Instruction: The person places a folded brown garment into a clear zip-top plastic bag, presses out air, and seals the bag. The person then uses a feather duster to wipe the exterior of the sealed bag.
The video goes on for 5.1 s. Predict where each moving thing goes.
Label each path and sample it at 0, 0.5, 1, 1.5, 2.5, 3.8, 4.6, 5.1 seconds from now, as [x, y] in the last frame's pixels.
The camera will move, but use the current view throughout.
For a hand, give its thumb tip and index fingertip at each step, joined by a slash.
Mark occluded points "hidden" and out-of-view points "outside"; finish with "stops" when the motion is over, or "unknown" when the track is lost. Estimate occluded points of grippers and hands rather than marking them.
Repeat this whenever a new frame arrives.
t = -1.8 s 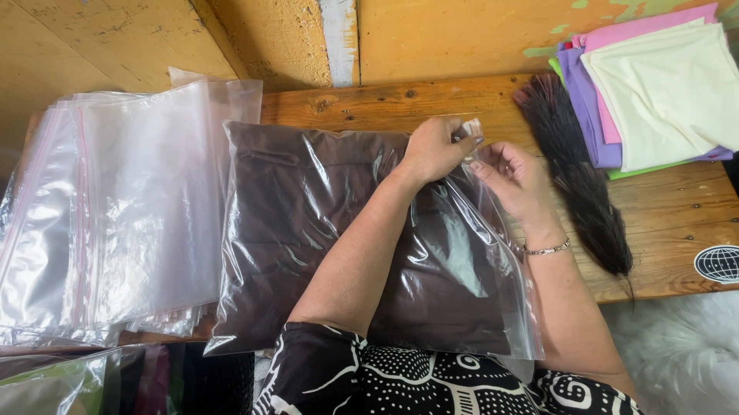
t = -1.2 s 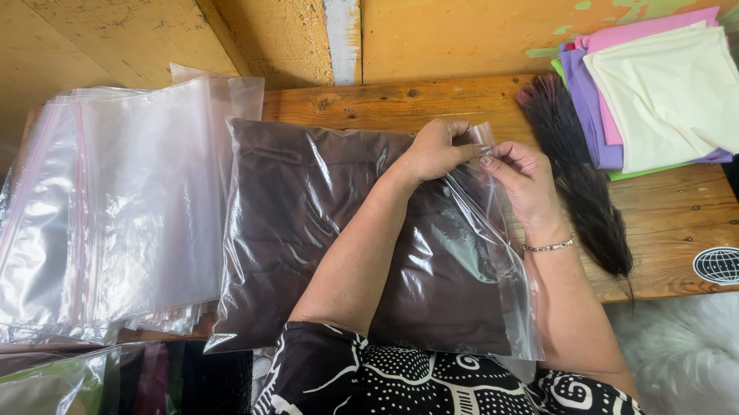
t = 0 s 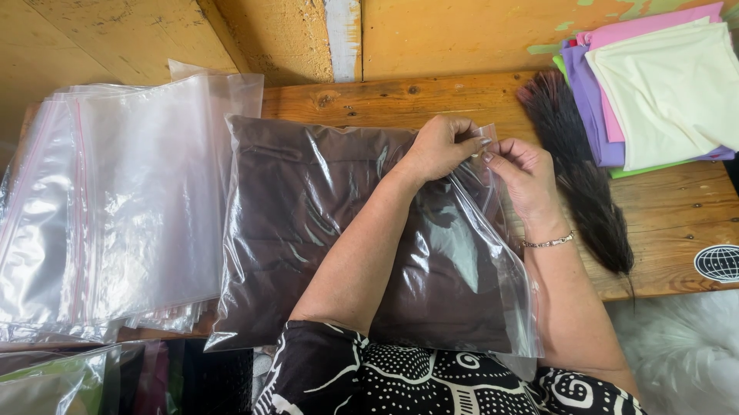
clear zip-top bag with folded brown garment: [372, 236] [372, 238] [372, 237] [372, 236] [372, 234] [372, 235] [392, 189] [368, 179]
left hand: [481, 144]/[484, 144] [482, 137]/[483, 134] [481, 137]/[485, 134] [478, 152]/[484, 135] [481, 145]/[484, 142] [483, 135]/[476, 113] [481, 184]/[451, 132] [445, 184]/[408, 128]
right hand: [474, 156]/[480, 154] [477, 154]/[482, 150] [484, 146]/[488, 141] [486, 146]/[490, 140] [483, 147]/[485, 150] [491, 153]/[491, 159] [527, 132]/[526, 136] [495, 140]/[503, 135]

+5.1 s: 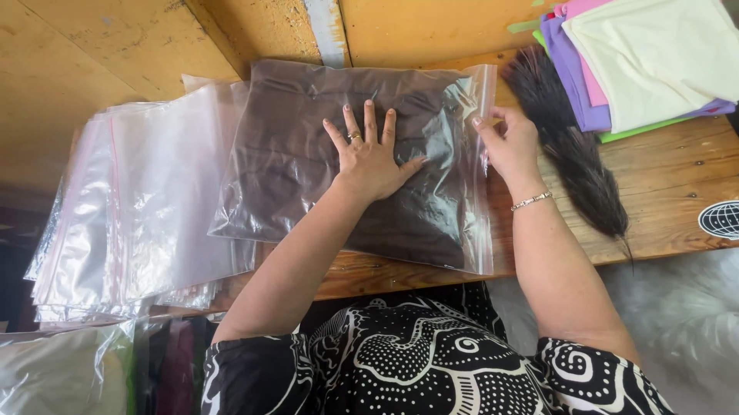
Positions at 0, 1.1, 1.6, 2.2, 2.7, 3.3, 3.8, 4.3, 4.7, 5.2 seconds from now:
left hand: [427, 160]/[391, 112] [456, 165]/[441, 116] [455, 162]/[438, 114] stops
right hand: [480, 118]/[490, 113] [484, 126]/[485, 133] [489, 129]/[484, 139] [485, 137]/[487, 140] [481, 139]/[488, 131] [477, 116]/[475, 120] [480, 126]/[480, 133] [479, 141]/[478, 141] [481, 123]/[481, 125] [484, 116]/[483, 120]

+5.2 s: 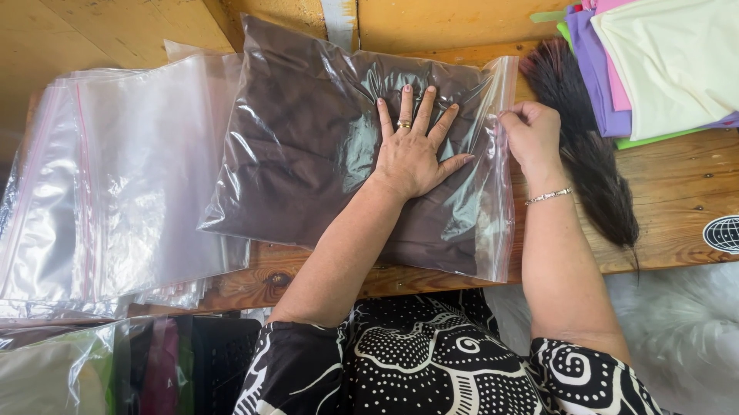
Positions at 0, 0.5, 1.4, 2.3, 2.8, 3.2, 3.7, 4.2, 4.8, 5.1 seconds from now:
right hand: [500, 111]/[498, 114] [496, 107]/[497, 109] [492, 132]/[493, 135] [495, 122]/[497, 125] [494, 123]/[498, 124] [495, 125]/[499, 131] [496, 112]/[497, 113] [498, 104]/[499, 103] [498, 101]/[499, 104] [498, 122]/[496, 125]

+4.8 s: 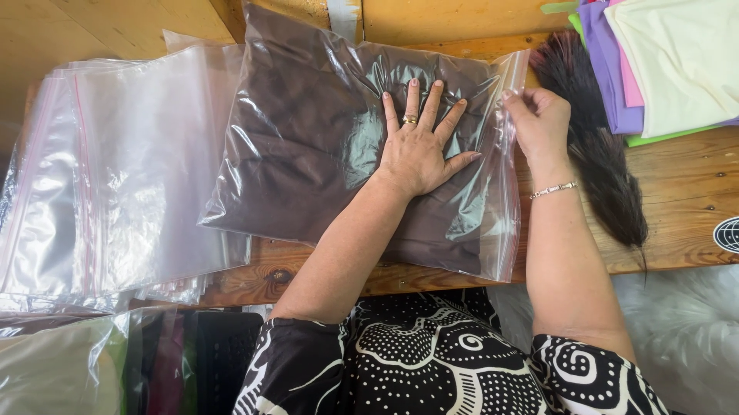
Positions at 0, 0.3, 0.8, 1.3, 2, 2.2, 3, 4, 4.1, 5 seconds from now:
left hand: [478, 155]/[464, 99] [479, 155]/[464, 99] [479, 154]/[464, 99] [478, 154]/[463, 98] [477, 152]/[462, 98] [477, 153]/[462, 98] [477, 153]/[462, 98] [477, 151]/[461, 98] [476, 150]/[460, 97] [492, 162]/[498, 105]
right hand: [506, 95]/[506, 99] [505, 117]/[503, 121] [502, 125]/[503, 131] [502, 127]/[504, 136] [495, 141]/[503, 153] [499, 143]/[503, 156] [499, 149]/[506, 168] [497, 154]/[510, 177] [499, 153]/[508, 176] [493, 176]/[511, 196]

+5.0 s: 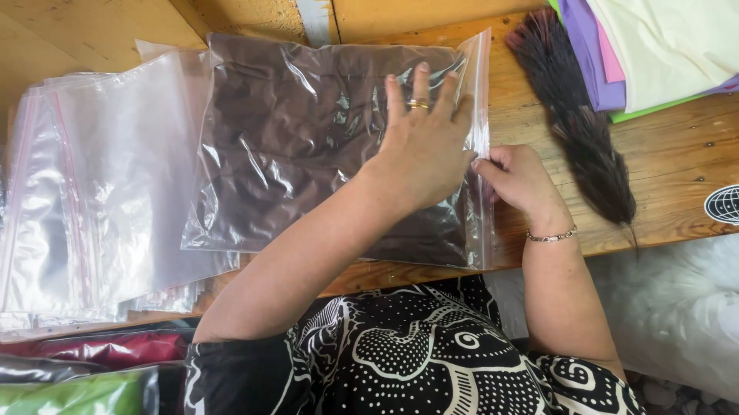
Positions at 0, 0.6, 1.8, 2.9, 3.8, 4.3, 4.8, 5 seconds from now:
left hand: [469, 151]/[472, 93] [466, 142]/[477, 115] [468, 146]/[475, 116] [485, 130]/[474, 91] [482, 146]/[476, 100] [472, 144]/[476, 102] [476, 165]/[477, 92] [479, 172]/[478, 91]
right hand: [476, 164]/[494, 183] [478, 164]/[493, 184] [486, 267]/[497, 284] [479, 150]/[482, 139] [484, 284]/[481, 252] [479, 215]/[476, 193] [486, 152]/[484, 135] [485, 132]/[485, 127]

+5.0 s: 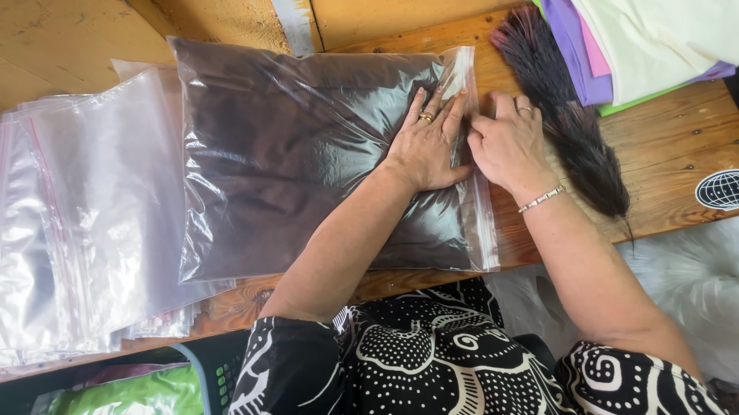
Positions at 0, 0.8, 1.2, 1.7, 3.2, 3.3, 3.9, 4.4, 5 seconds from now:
clear zip-top bag with folded brown garment: [331, 160] [333, 161] [330, 159] [332, 158] [328, 164] [327, 163] [328, 165] [330, 168] [369, 191]
left hand: [471, 174]/[465, 92] [481, 169]/[463, 87] [467, 138]/[458, 93] [471, 145]/[473, 108] [474, 141]/[466, 103] [474, 141]/[466, 103] [473, 141]/[465, 103] [472, 133]/[464, 99] [464, 193]/[456, 139]
right hand: [474, 133]/[473, 127] [464, 82]/[453, 60] [470, 102]/[474, 59] [474, 169]/[475, 152] [483, 258]/[509, 246] [482, 254]/[499, 254] [491, 256]/[485, 245] [501, 247]/[499, 247] [573, 230]/[586, 202]

